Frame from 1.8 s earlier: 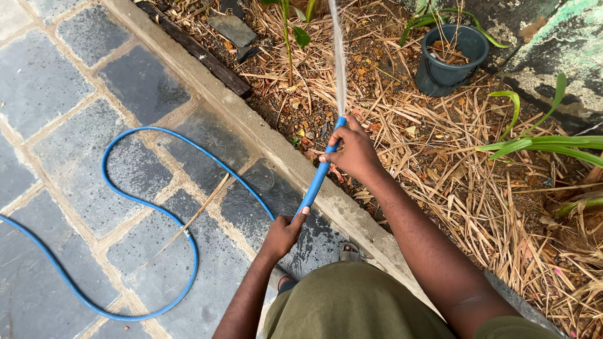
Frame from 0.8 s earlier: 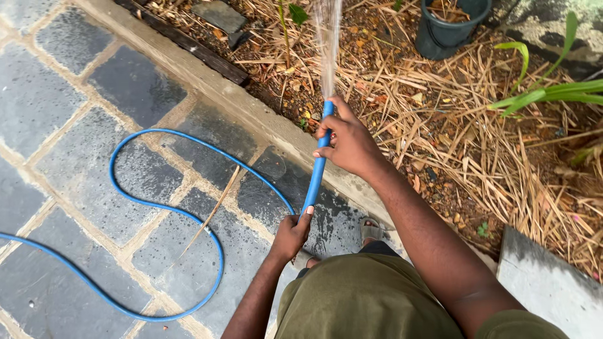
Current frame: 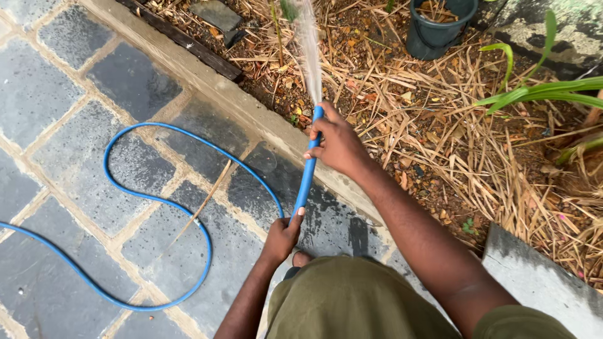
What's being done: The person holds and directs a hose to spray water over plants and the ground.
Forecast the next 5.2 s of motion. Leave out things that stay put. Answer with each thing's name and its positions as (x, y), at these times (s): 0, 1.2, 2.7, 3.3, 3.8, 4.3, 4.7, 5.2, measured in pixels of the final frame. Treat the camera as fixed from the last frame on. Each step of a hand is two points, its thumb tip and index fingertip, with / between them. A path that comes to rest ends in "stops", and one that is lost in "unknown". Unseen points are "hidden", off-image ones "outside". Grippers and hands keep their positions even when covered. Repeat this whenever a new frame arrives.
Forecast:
blue garden hose: (309, 169) (322, 223) (333, 215) (356, 177) (326, 136) (310, 125) (331, 133) (361, 135)
left hand: (302, 210)/(295, 238) (313, 264)/(298, 292) (321, 262)/(301, 290) (346, 236)/(342, 247) (312, 210)/(301, 227) (298, 194)/(291, 215) (327, 179)/(321, 209) (363, 126)/(352, 125)
right hand: (309, 155)/(318, 140) (323, 216)/(333, 198) (336, 164)/(349, 145) (355, 110)/(360, 95) (333, 90)/(340, 57) (306, 80)/(313, 42) (322, 71)/(331, 52) (352, 92)/(359, 81)

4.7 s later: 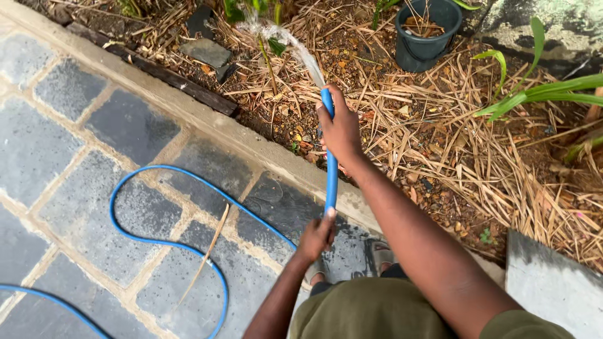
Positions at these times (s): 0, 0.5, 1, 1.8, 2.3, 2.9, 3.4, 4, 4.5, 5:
blue garden hose: (332, 165) (362, 163) (357, 157) (360, 144) (357, 146) (330, 142) (320, 145) (329, 153) (328, 158) (327, 159)
left hand: (332, 210)/(329, 240) (363, 156)/(351, 153) (355, 133)/(354, 136) (354, 95)/(330, 80) (353, 100)/(332, 82) (330, 75)/(314, 50) (315, 85)/(298, 58) (330, 89)/(318, 60) (329, 89)/(315, 61) (321, 92)/(311, 69)
right hand: (317, 107)/(324, 88) (348, 123)/(353, 111) (370, 145)/(345, 145) (369, 152)/(359, 176) (366, 156)/(356, 180) (339, 138)/(324, 164) (329, 144)/(320, 174) (339, 148)/(309, 156) stops

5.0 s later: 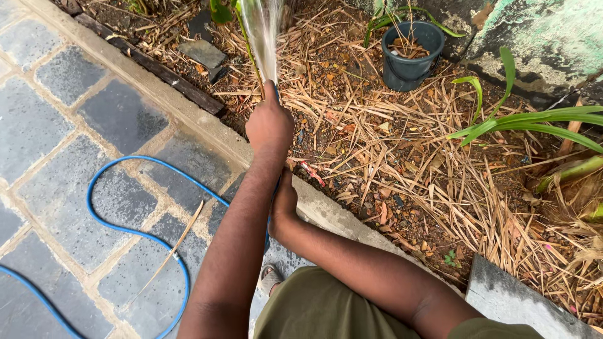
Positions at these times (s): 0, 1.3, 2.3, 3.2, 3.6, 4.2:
blue garden hose: (279, 174) (286, 168) (289, 170) (289, 167) (288, 172) (292, 166)
left hand: (277, 109)/(267, 87) (281, 109)/(273, 85) (289, 116)/(279, 91) (290, 110)/(277, 82) (290, 115)/(278, 86) (293, 105)/(279, 77)

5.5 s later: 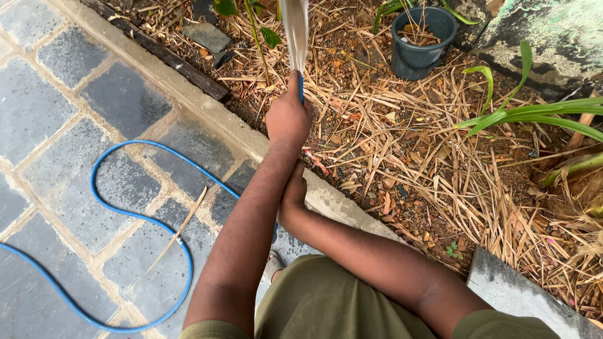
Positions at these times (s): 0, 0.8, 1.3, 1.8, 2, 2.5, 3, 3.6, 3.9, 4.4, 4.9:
blue garden hose: (296, 160) (292, 161) (296, 159) (296, 154) (294, 150) (268, 165) (262, 164) (256, 153) (259, 148) (268, 146) (270, 154)
left hand: (303, 100)/(291, 69) (299, 97)/(284, 67) (301, 95)/(287, 66) (302, 90)/(288, 59) (302, 82)/(287, 51) (285, 89)/(268, 54) (278, 96)/(266, 68) (274, 72)/(257, 39) (276, 66)/(261, 34) (283, 74)/(270, 44) (286, 92)/(276, 65)
right hand: (303, 156)/(277, 159) (301, 157)/(277, 167) (304, 155)/(280, 162) (305, 152)/(282, 155) (302, 150)/(280, 150) (283, 153)/(264, 176) (274, 159)/(256, 182) (273, 146)/(253, 160) (275, 140)/(256, 155) (280, 141)/(257, 145) (278, 147)/(256, 153)

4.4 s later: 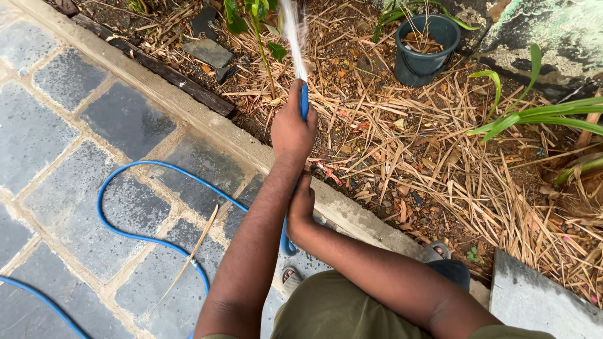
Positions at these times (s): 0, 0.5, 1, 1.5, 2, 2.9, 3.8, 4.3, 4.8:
blue garden hose: (299, 177) (298, 183) (299, 187) (300, 188) (300, 186) (293, 192) (297, 190) stops
left hand: (311, 106)/(298, 78) (310, 121)/(299, 95) (310, 130)/(298, 104) (309, 130)/(299, 105) (309, 133)/(298, 106) (300, 137)/(287, 112) (304, 136)/(291, 112) stops
right hand: (309, 170)/(284, 175) (307, 176)/(283, 182) (308, 179)/(283, 186) (309, 180)/(282, 188) (308, 180)/(281, 192) (300, 185)/(277, 195) (304, 183)/(279, 195) stops

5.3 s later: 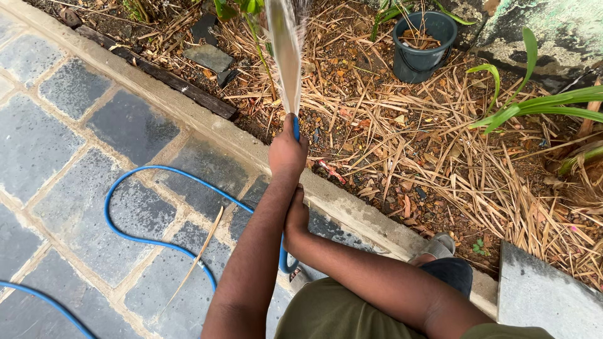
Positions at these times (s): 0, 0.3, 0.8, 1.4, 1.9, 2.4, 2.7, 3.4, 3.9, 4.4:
blue garden hose: (295, 190) (295, 191) (297, 192) (297, 191) (280, 194) (278, 197) (280, 200) stops
left hand: (301, 136)/(289, 113) (302, 138)/(290, 114) (303, 139)/(291, 114) (304, 139)/(294, 116) (287, 127)/(274, 103) (287, 125)/(277, 100) (293, 129)/(284, 104) stops
right hand: (302, 186)/(277, 197) (303, 187)/(278, 197) (303, 187)/(279, 197) (303, 186)/(279, 197) (290, 179)/(276, 201) (287, 178)/(272, 199) (289, 179)/(268, 186) (291, 182)/(270, 190) stops

